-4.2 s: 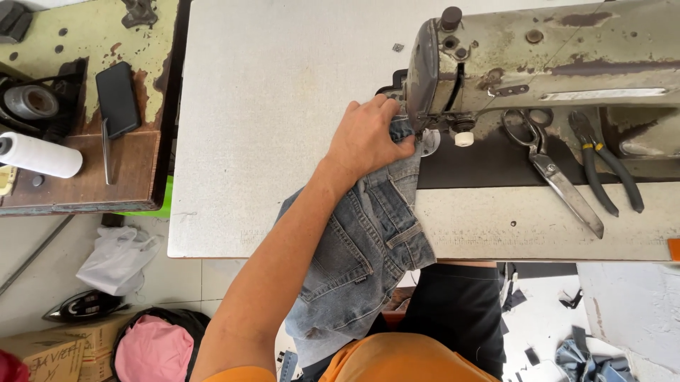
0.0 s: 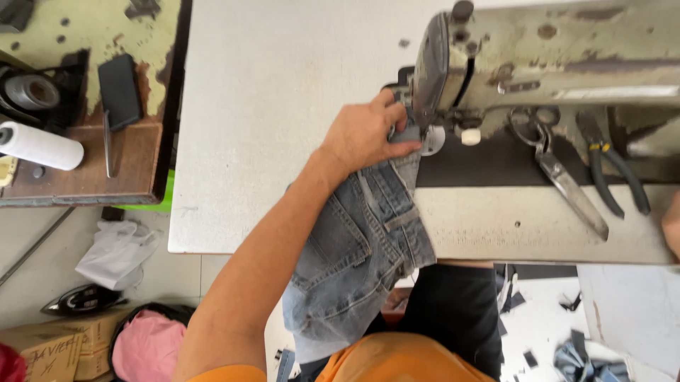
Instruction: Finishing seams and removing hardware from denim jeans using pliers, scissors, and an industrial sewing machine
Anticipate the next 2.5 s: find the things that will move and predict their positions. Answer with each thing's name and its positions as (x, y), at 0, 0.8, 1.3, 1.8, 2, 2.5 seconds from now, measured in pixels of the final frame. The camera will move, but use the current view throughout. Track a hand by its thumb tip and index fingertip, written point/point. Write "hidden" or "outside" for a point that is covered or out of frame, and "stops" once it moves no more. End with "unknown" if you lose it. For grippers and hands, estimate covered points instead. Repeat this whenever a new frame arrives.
gray-blue denim jeans: (359, 231) (357, 229) (319, 244) (323, 259) stops
large metal scissors: (552, 168) (552, 168) (519, 181) (511, 201) (478, 199) (433, 203)
left hand: (418, 149)/(396, 130) (405, 143)/(390, 132) (337, 160)/(327, 136) (349, 142)/(342, 148) (332, 139)/(335, 141) (322, 131)/(326, 137)

